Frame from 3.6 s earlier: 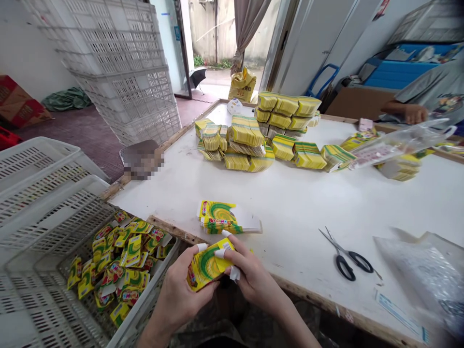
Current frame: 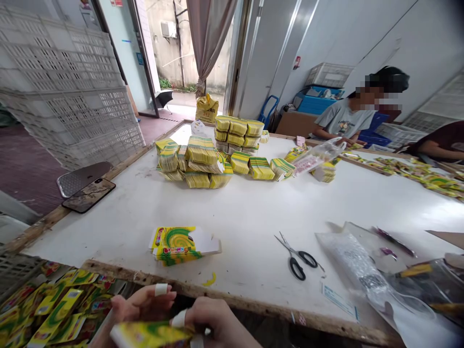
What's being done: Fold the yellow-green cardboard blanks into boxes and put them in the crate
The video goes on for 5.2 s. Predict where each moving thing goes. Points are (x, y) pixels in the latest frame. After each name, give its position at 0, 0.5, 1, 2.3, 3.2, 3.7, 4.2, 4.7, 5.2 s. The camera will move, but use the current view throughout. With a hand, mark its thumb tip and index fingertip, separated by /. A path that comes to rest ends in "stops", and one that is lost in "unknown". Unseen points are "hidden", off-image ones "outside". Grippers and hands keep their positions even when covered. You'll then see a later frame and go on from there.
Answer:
yellow-green cardboard box: (152, 334) (175, 326) (168, 325) (180, 307) (185, 297) (183, 294) (184, 301) (185, 297) (183, 305)
right hand: outside/(173, 342) (187, 330)/(173, 332) (185, 303)/(191, 300) (190, 304)/(196, 299) (196, 299)/(198, 293) (195, 297)/(199, 298) (200, 300)/(197, 294) (197, 298)/(195, 290) (186, 304)/(186, 294)

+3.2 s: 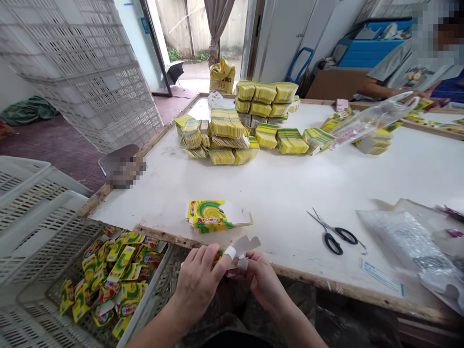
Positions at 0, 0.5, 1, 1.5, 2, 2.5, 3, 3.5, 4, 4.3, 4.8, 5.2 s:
yellow-green cardboard box: (223, 259) (222, 257) (223, 262) (223, 259) (223, 266) (225, 268) (216, 264) (213, 263) (110, 251) hidden hidden hidden
yellow-green cardboard box: (210, 213) (210, 213) (210, 213) (210, 213) (210, 213) (210, 213) (210, 213) (210, 213) (208, 212) (196, 231) (188, 259) (206, 286)
left hand: (218, 260)/(229, 253) (216, 260)/(225, 254) (218, 265)/(227, 259) (210, 266)/(216, 246) (218, 272)/(219, 253) (225, 283)/(224, 246) (218, 273)/(214, 250) (216, 275)/(206, 247) (127, 264)/(99, 260) (169, 275)/(174, 240) (162, 279)/(190, 246) (149, 277)/(205, 255)
right hand: (233, 262)/(235, 257) (234, 260)/(237, 262) (238, 263)/(234, 258) (235, 261)/(232, 255) (228, 265)/(224, 257) (224, 281)/(218, 247) (234, 269)/(224, 241) (226, 275)/(218, 261) (229, 221)/(219, 209) (217, 244)/(214, 222) (202, 284)/(206, 265) (238, 264)/(225, 278)

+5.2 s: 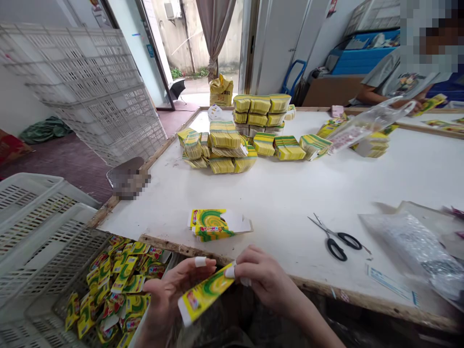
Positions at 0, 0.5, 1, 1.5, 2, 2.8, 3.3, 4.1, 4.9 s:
yellow-green cardboard box: (207, 292) (217, 275) (225, 274) (228, 262) (229, 260) (224, 257) (224, 263) (225, 273) (217, 274)
left hand: (154, 282)/(206, 262) (234, 282)/(210, 250) (233, 281)/(214, 252) (227, 267)/(223, 249) (223, 263)/(231, 254) (221, 257)/(219, 242) (227, 268)/(217, 246) (225, 283)/(219, 251) (215, 291)/(212, 260)
right hand: (238, 270)/(225, 284) (238, 288)/(224, 277) (238, 249)/(237, 256) (234, 262)/(238, 260) (240, 262)/(240, 266) (237, 262)/(235, 269) (234, 259)/(231, 259) (232, 277)/(219, 251) (236, 277)/(223, 274)

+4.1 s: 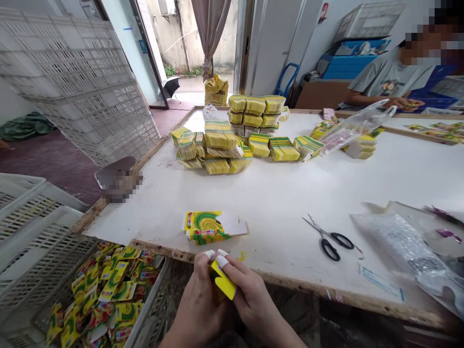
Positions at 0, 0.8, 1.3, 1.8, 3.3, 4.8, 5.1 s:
yellow-green cardboard box: (221, 279) (212, 281) (208, 279) (107, 276) hidden hidden hidden
yellow-green cardboard box: (206, 223) (206, 223) (206, 223) (203, 226) (196, 307) (212, 278) (216, 284)
left hand: (221, 290)/(215, 256) (210, 299)/(207, 266) (207, 295)/(202, 265) (119, 292)/(101, 289) (164, 278)/(203, 265) (226, 282)/(205, 260) (229, 286)/(213, 271)
right hand: (228, 283)/(215, 257) (233, 283)/(219, 281) (220, 282)/(215, 265) (225, 235)/(216, 224) (227, 286)/(223, 298) (240, 272)/(216, 264) (228, 279)/(216, 270)

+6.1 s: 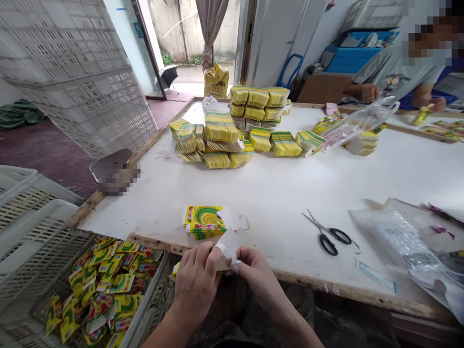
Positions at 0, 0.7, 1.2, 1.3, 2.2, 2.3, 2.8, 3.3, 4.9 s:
yellow-green cardboard box: (212, 263) (213, 261) (218, 258) (215, 257) (223, 268) (222, 266) (215, 271) (88, 277) hidden
yellow-green cardboard box: (205, 217) (205, 217) (205, 217) (205, 217) (205, 217) (205, 217) (205, 217) (206, 219) (199, 275)
left hand: (220, 259)/(220, 252) (226, 260)/(235, 255) (213, 257)/(215, 250) (213, 258)/(211, 248) (219, 275)/(213, 246) (214, 278)/(211, 251) (214, 287)/(211, 257) (92, 286)/(62, 263) (178, 281)/(189, 264)
right hand: (229, 264)/(233, 267) (236, 262)/(236, 265) (237, 258)/(225, 260) (236, 262)/(227, 262) (232, 273)/(222, 246) (236, 268)/(228, 239) (232, 280)/(220, 275) (226, 229)/(218, 214) (227, 266)/(220, 274)

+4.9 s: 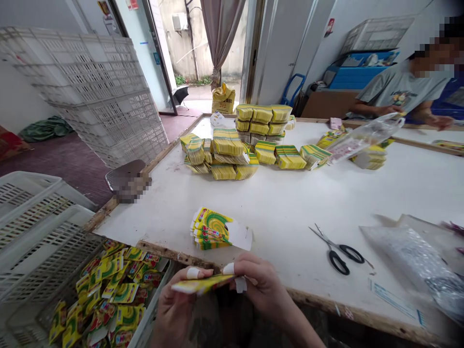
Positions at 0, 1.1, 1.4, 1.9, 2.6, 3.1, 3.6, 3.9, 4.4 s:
yellow-green cardboard box: (205, 283) (221, 288) (220, 280) (228, 287) (222, 286) (220, 280) (217, 283) (143, 263) hidden
yellow-green cardboard box: (216, 227) (216, 227) (216, 227) (216, 227) (216, 227) (216, 227) (216, 227) (215, 227) (189, 262)
left hand: (185, 288)/(196, 273) (229, 301)/(208, 266) (228, 291)/(204, 261) (227, 304)/(220, 271) (217, 300)/(217, 271) (218, 295)/(215, 264) (214, 297)/(213, 269) (162, 276)/(134, 257) (172, 297)/(184, 256)
right hand: (233, 276)/(225, 284) (235, 262)/(229, 271) (243, 279)/(223, 280) (228, 283)/(222, 275) (237, 293)/(223, 262) (228, 293)/(222, 275) (227, 293)/(220, 260) (229, 249)/(227, 230) (219, 278)/(210, 250)

